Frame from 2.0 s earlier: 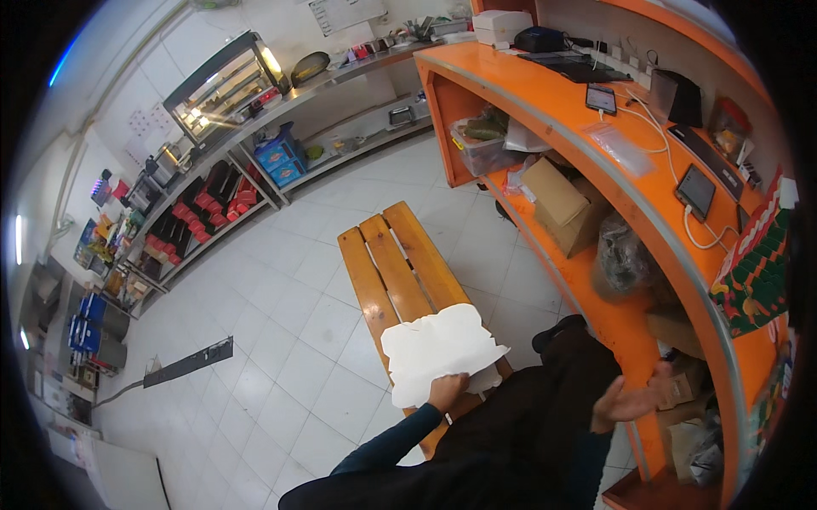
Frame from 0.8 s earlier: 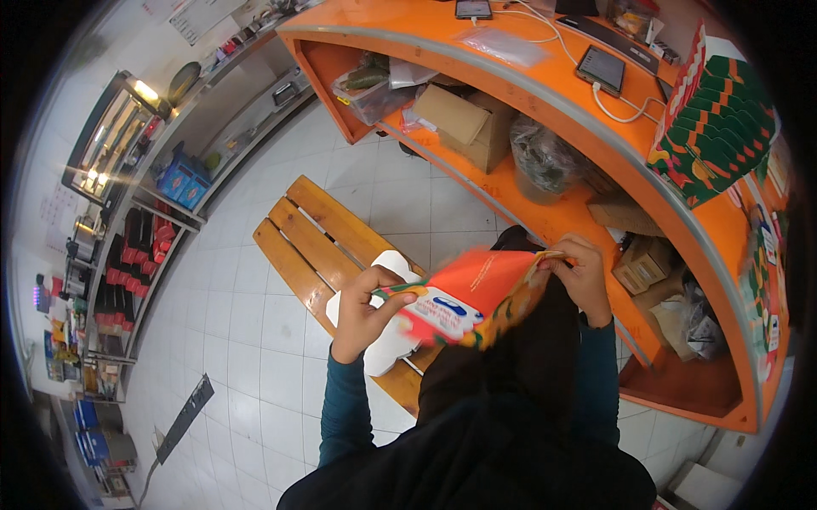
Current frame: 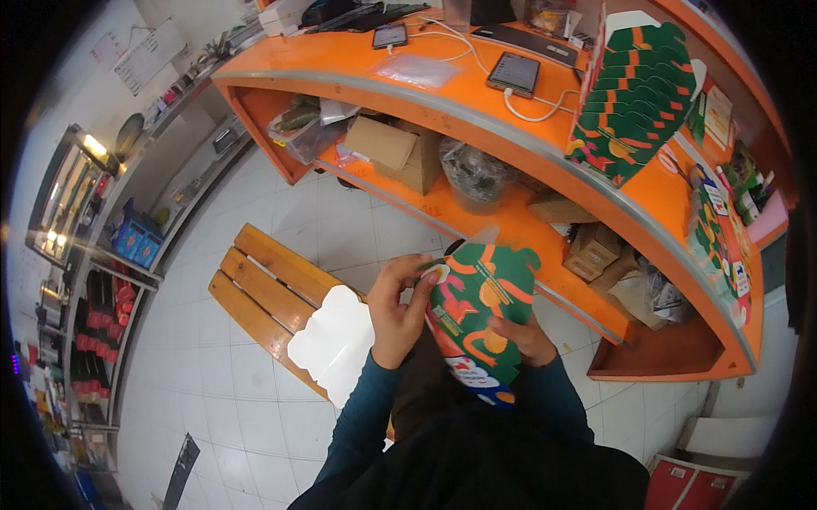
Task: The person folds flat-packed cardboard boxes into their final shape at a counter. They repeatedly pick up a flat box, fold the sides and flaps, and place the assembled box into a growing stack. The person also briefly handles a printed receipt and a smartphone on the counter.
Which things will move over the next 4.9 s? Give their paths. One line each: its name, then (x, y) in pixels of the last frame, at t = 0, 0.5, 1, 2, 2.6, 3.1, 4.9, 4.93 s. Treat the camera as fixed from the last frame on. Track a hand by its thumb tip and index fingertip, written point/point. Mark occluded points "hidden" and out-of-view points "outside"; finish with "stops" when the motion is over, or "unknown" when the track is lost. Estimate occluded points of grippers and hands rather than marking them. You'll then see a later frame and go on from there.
colorful printed cardboard food box: (480, 319) (490, 328) (492, 321) (479, 279) (479, 268) (489, 278) (485, 324) (483, 324)
left hand: (430, 274)/(418, 259) (441, 302)/(449, 297) (443, 315)/(438, 260) (462, 337)/(454, 318) (445, 312)/(427, 326) (446, 299)/(425, 275) (452, 290)/(445, 274) (451, 288)/(444, 272)
right hand: (493, 318)/(479, 274) (505, 304)/(496, 273) (495, 333)/(479, 309) (484, 287)/(474, 265) (478, 296)/(478, 279) (487, 298)/(474, 286) (490, 347)/(479, 301) (491, 338)/(482, 298)

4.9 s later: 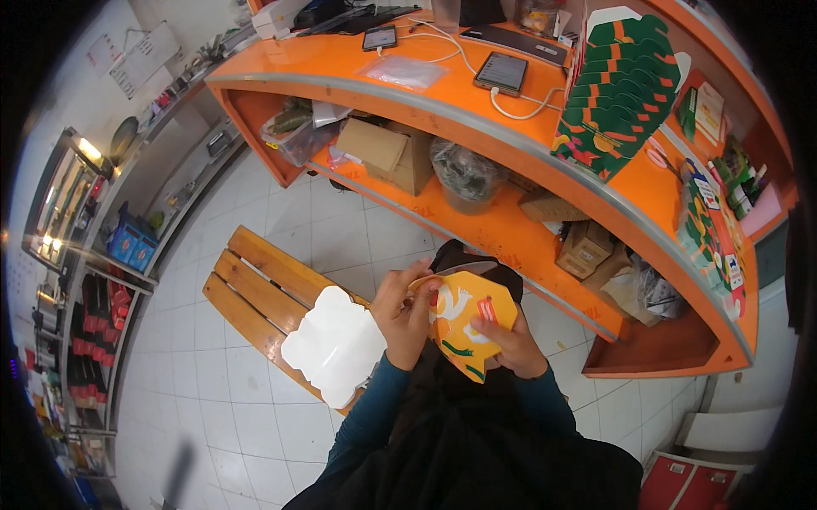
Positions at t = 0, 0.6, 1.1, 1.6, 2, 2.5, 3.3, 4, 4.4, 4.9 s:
colorful printed cardboard food box: (470, 319) (484, 314) (497, 304) (500, 297) (500, 293) (509, 296) (484, 281) (478, 285) (489, 289) (483, 274)
left hand: (438, 284)/(430, 268) (436, 304)/(452, 293) (437, 316)/(461, 288) (447, 298)/(444, 258) (455, 293)/(460, 262) (466, 295)/(463, 261) (480, 334)/(443, 253) (448, 313)/(415, 244) (462, 318)/(432, 257) (471, 347)/(464, 302)
right hand: (479, 332)/(469, 294) (489, 335)/(485, 299) (504, 306)/(496, 281) (502, 317)/(487, 288) (506, 317)/(494, 279) (518, 316)/(512, 277) (505, 272)/(504, 243) (475, 315)/(471, 283) (476, 313)/(477, 280) (492, 294)/(480, 269)

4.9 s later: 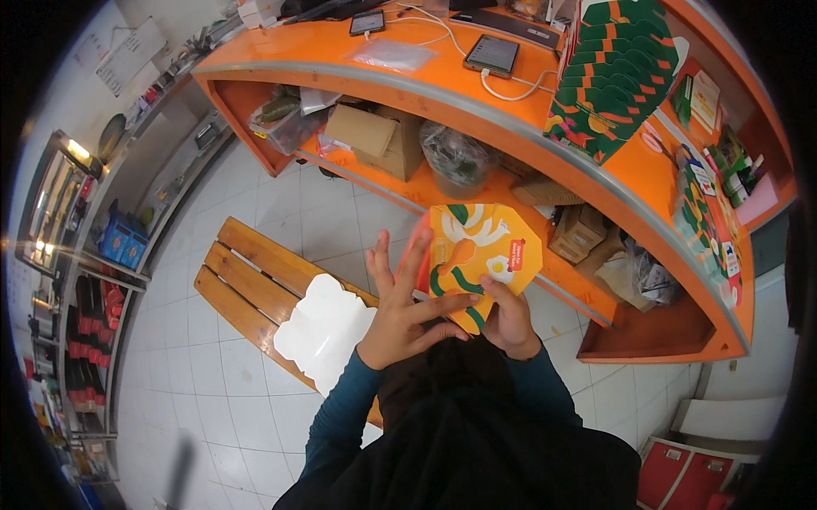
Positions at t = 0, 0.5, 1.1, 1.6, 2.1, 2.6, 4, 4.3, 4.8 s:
colorful printed cardboard food box: (476, 259) (467, 257) (472, 265) (443, 253) (511, 246) hidden (678, 17) (679, 9) (672, 13)
stack of nested food boxes: (611, 80) (611, 80) (611, 80) (611, 80) (611, 80) (611, 80) (635, 94) stops
left hand: (465, 334)/(457, 288) (446, 288)/(431, 295) (463, 304)/(430, 224) (416, 286)/(406, 242) (456, 275)/(442, 258) unknown
right hand: (485, 280)/(473, 254) (476, 283)/(480, 254) (483, 291)/(468, 264) (521, 302)/(577, 235) (494, 311)/(502, 254) unknown

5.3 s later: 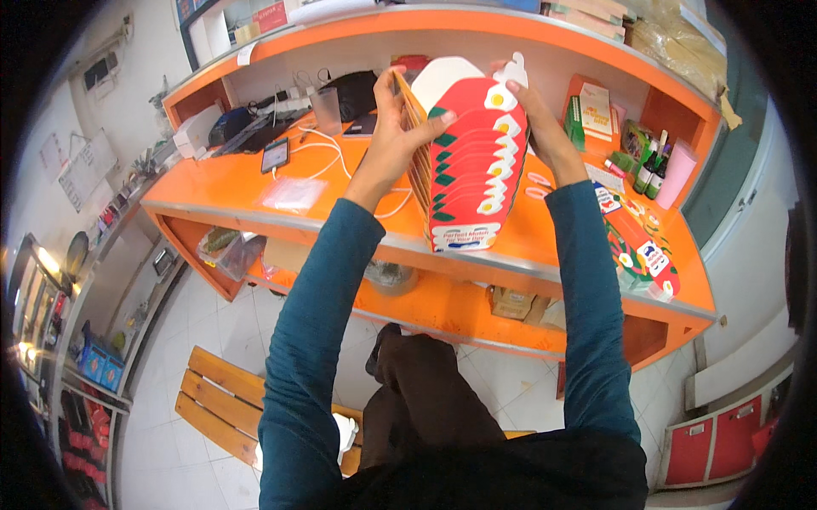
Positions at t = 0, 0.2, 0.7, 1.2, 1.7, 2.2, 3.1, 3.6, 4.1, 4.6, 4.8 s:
colorful printed cardboard food box: (342, 433) (342, 433) (342, 433) (297, 432) (246, 405) (365, 394) (400, 359) (397, 342) (394, 341) (397, 336) (396, 334)
left hand: (457, 116)/(406, 67) (431, 136)/(371, 80) (351, 458)/(335, 437) (345, 458)/(339, 443) (286, 440)/(277, 434) (313, 352)/(295, 328) (352, 146)/(361, 157) (363, 138)/(370, 155) (373, 144)/(368, 136) (364, 143)/(366, 138) (362, 141)/(363, 130)
right hand: (511, 79)/(495, 71) (530, 84)/(510, 70) (560, 497)/outside outside (370, 477)/(318, 455) (439, 395)/(431, 363) (451, 405)/(455, 377) stops

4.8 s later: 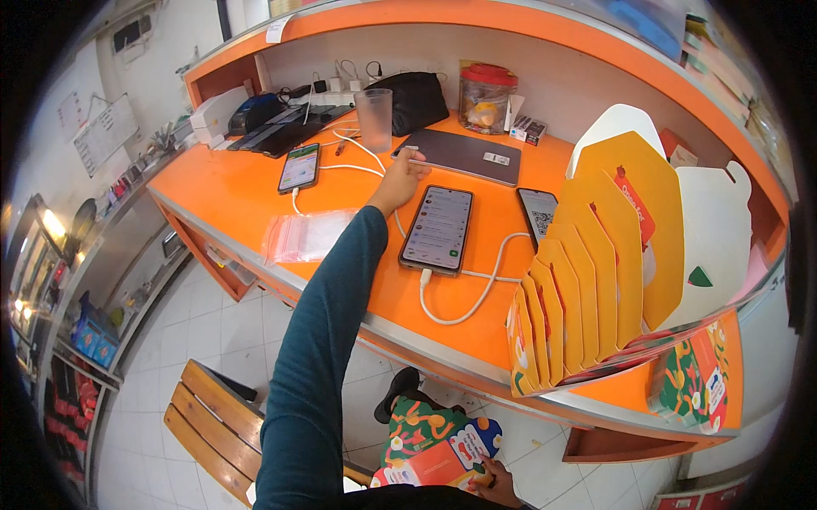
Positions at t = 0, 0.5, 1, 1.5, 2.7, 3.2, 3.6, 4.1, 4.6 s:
colorful printed cardboard food box: (437, 459) (439, 457) (447, 451) (430, 439) (397, 500) (383, 477) (401, 509) outside outside
left hand: (419, 171)/(422, 156) (430, 191)/(429, 188) (383, 405)/(386, 383) (377, 465)/(373, 420) outside/(327, 478) (320, 461)/(289, 429) (356, 477)/(314, 467) outside/(355, 491) outside
right hand: (471, 482)/(478, 460) (471, 483)/(483, 456) (485, 468)/(492, 445) (485, 450)/(494, 417) (468, 453)/(463, 440) (454, 456)/(435, 454) (421, 504)/(416, 471) outside/(415, 499) outside

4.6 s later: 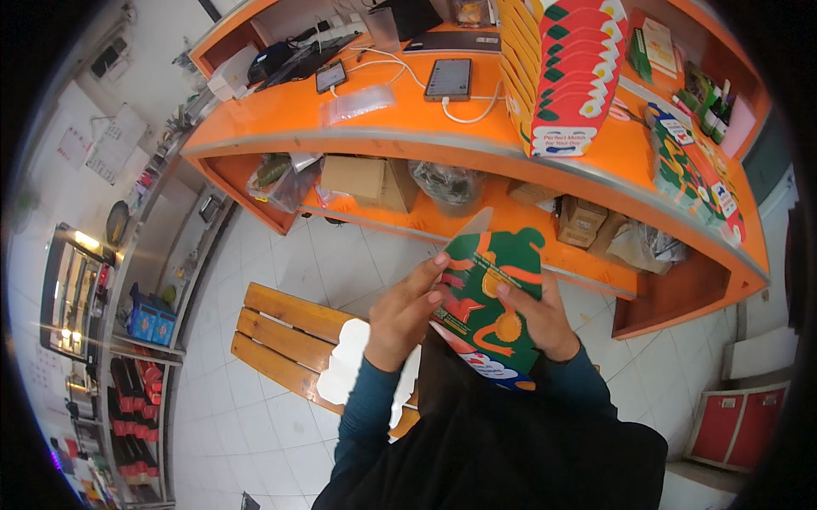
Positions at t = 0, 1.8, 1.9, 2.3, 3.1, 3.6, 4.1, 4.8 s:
colorful printed cardboard food box: (489, 300) (449, 288) (444, 289) (411, 244) (278, 85) (267, 38) (284, 57) (306, 74)
left hand: (441, 287)/(425, 288) (466, 350)/(457, 323) (462, 352)/(455, 325) (399, 292)/(380, 279) (261, 119)/(223, 139) (246, 63)/(210, 73) (249, 88)/(253, 88) (277, 85)/(271, 80)
right hand: (500, 289)/(487, 269) (488, 254)/(467, 239) (479, 257)/(457, 243) (418, 265)/(411, 235) (287, 91)/(284, 86) (259, 43)/(255, 39) (268, 85)/(258, 77) (289, 96)/(285, 88)

